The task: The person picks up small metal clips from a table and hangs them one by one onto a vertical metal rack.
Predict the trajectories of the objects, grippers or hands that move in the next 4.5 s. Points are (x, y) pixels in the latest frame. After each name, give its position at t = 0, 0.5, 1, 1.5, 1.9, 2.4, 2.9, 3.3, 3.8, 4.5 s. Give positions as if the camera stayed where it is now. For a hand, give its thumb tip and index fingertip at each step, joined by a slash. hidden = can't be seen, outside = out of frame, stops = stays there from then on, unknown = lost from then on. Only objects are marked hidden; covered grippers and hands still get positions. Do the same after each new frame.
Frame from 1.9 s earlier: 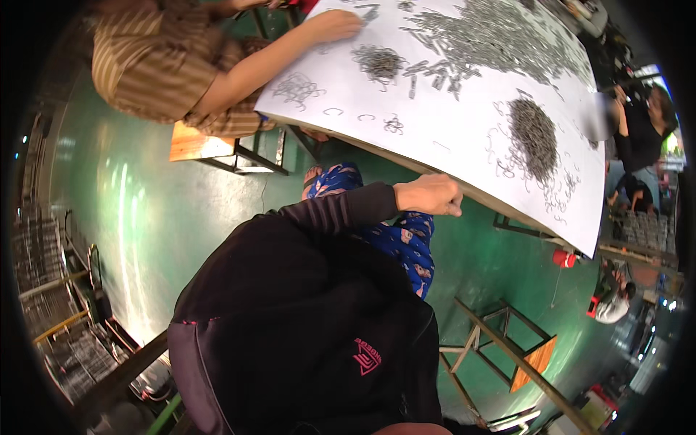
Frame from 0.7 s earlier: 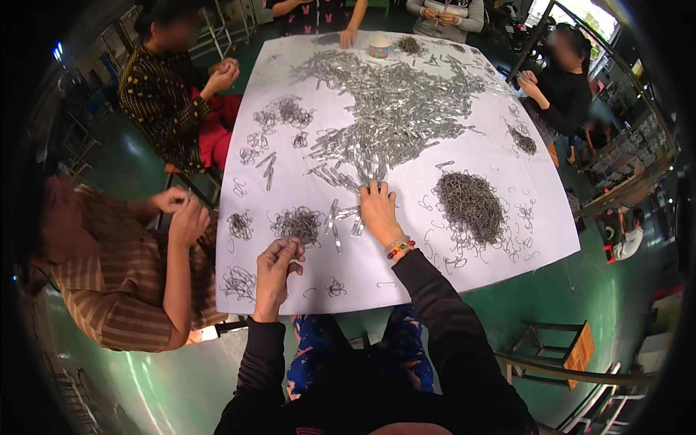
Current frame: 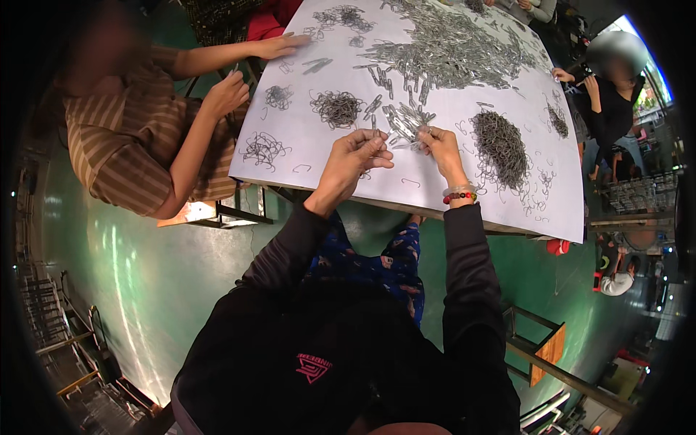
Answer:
chain of metal clips and hooks: (420, 133) (408, 161) (386, 181) (399, 175) (435, 182) (441, 194) (434, 216) (424, 212) (423, 207) (430, 200)
left hand: (380, 138)/(386, 140) (404, 156)/(402, 156) (390, 169)/(391, 170) (394, 180)/(391, 179) (418, 201)/(413, 193) (353, 121)/(357, 118) (384, 134)/(384, 131) (426, 211)/(424, 205) (421, 211)/(420, 209) (424, 208)/(422, 204)
right hand: (418, 135)/(416, 131) (406, 166)/(408, 159) (413, 168)/(412, 161) (408, 164)/(408, 161) (434, 185)/(439, 177) (439, 200)/(444, 191) (431, 222)/(437, 213) (417, 223)/(423, 215) (446, 181)/(446, 172) (442, 181)/(446, 163)

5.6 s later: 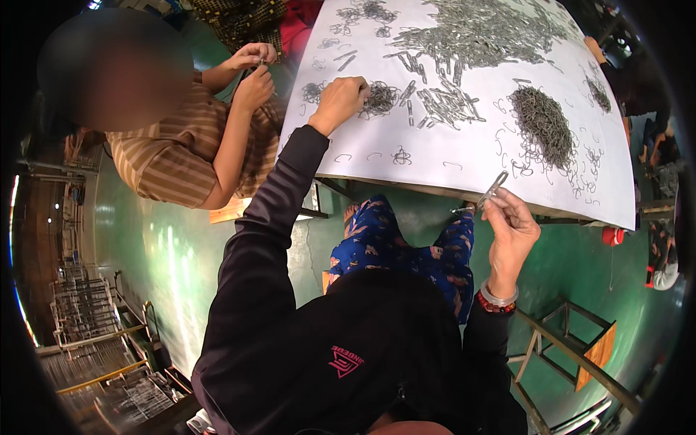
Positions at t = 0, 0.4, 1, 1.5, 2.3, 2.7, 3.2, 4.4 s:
chain of metal clips and hooks: (487, 194) (485, 202) (467, 204) (472, 200) (459, 176) (482, 186) (481, 192) (455, 201)
left hand: (367, 94)/(362, 93) (394, 96)/(395, 99) (470, 195)/(469, 190) (459, 204)/(463, 200) (449, 193)/(449, 193) (455, 207)/(457, 187) (380, 123)/(375, 120) (447, 199)/(445, 200)
right hand: (489, 202)/(497, 188) (483, 211)/(492, 197) (464, 217)/(474, 204) (465, 138)/(464, 129) (469, 176)/(466, 171) (479, 192)/(482, 188) (478, 199)/(483, 195) (449, 143)/(449, 143)

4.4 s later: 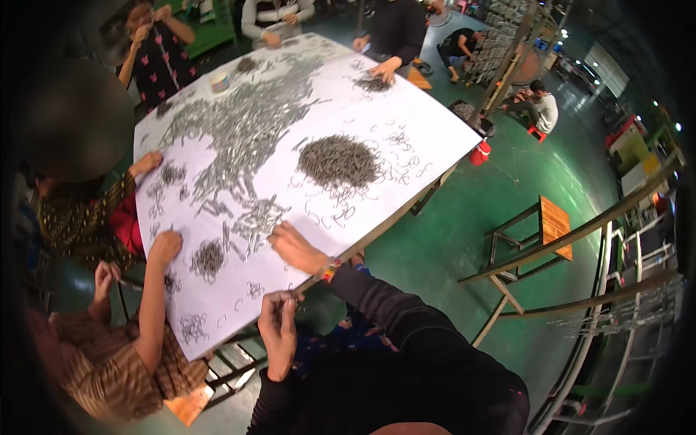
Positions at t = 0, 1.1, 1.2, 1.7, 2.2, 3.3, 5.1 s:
chain of metal clips and hooks: (297, 297) (301, 284) (301, 289) (299, 297) (285, 308) (308, 292) (303, 271)
left hand: (290, 301)/(291, 302) (295, 311)/(286, 302) (273, 304)/(262, 294) (208, 274)/(205, 274) (193, 281)/(188, 275) (300, 287)/(300, 283) (264, 274)/(256, 270)
right hand: (278, 249)/(279, 248) (302, 290)/(298, 281) (305, 292)/(301, 284) (307, 302)/(303, 295) (295, 314)/(292, 307) (314, 297)/(313, 288) (306, 270)/(305, 254)

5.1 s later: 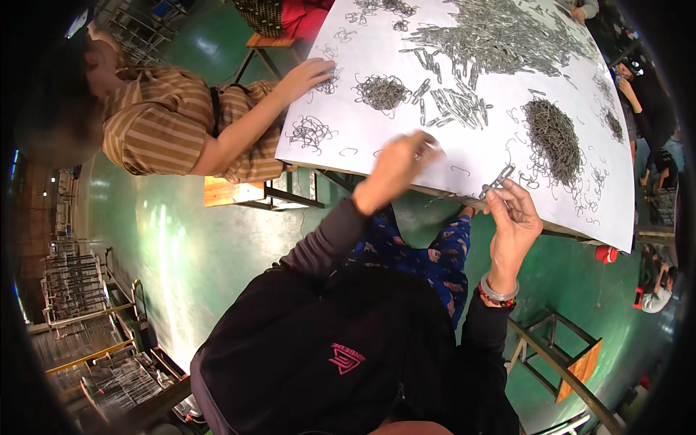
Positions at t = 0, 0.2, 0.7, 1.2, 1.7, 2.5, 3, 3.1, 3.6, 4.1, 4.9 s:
chain of metal clips and hooks: (486, 191) (482, 195) (477, 198) (471, 201) (477, 209) (488, 209) (485, 182) (494, 181) (477, 184) (483, 187) (474, 195)
left hand: (437, 154)/(431, 144) (390, 111)/(380, 110) (437, 131)/(436, 127) (480, 186)/(477, 180) (481, 203)/(477, 195) (480, 212)/(478, 205) (477, 196)/(473, 189) (477, 195)/(473, 186) (416, 154)/(422, 143) (381, 118)/(385, 112) (381, 110)/(383, 106)

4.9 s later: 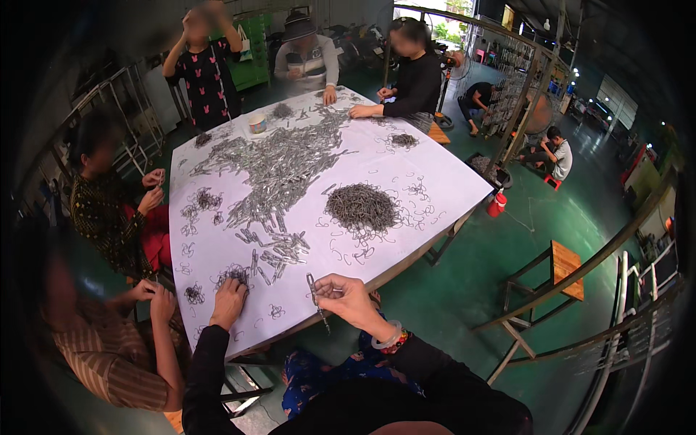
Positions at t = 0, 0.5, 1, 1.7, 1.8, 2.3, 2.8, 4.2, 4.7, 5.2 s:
chain of metal clips and hooks: (319, 301) (315, 303) (318, 316) (319, 321) (325, 315) (383, 303) (526, 331) hidden hidden hidden
left hand: (243, 291)/(242, 287) (217, 275)/(217, 275) (237, 271)/(233, 272) (309, 301)/(307, 301) (313, 294)/(310, 293) (415, 276)/(410, 274) (403, 287)/(396, 287) (360, 310)/(361, 308) (368, 313)/(368, 310) (307, 330)/(302, 326)
right hand: (317, 298)/(314, 290) (315, 300)/(311, 291) (321, 310)/(318, 300) (326, 319)/(323, 306) (331, 313)/(328, 299) (420, 273)/(425, 263) (643, 291)/(640, 277) unknown

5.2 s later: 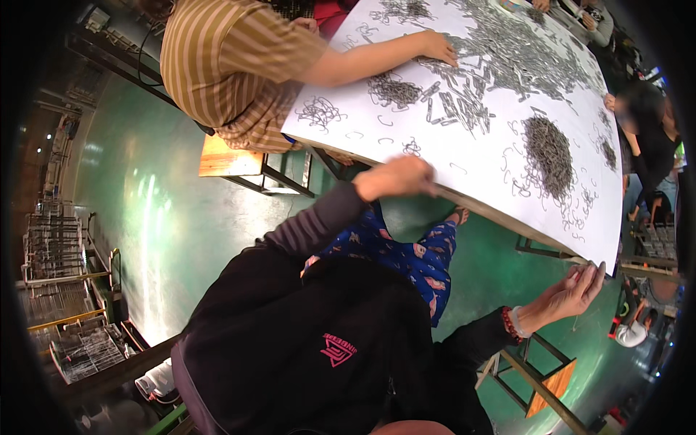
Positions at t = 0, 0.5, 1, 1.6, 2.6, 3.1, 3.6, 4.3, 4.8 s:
short chain of metal clips and hooks: hidden hidden (466, 140) (448, 153) (467, 155) (479, 161) (466, 177) (461, 190) (457, 190)
left hand: (425, 192)/(423, 184) (384, 115)/(385, 112) (443, 136)/(442, 136) (452, 136)/(452, 136) (458, 162)/(456, 159) (407, 114)/(405, 111) (437, 129)/(437, 127) (469, 176)/(469, 176) (467, 173)/(468, 173)
right hand: (592, 271)/(601, 267) (508, 162)/(509, 153) (468, 145)/(466, 144) (458, 160)/(458, 154) (474, 143)/(477, 141) (484, 154)/(488, 151) (463, 185)/(467, 181) (457, 198)/(463, 195) (456, 201)/(461, 195)

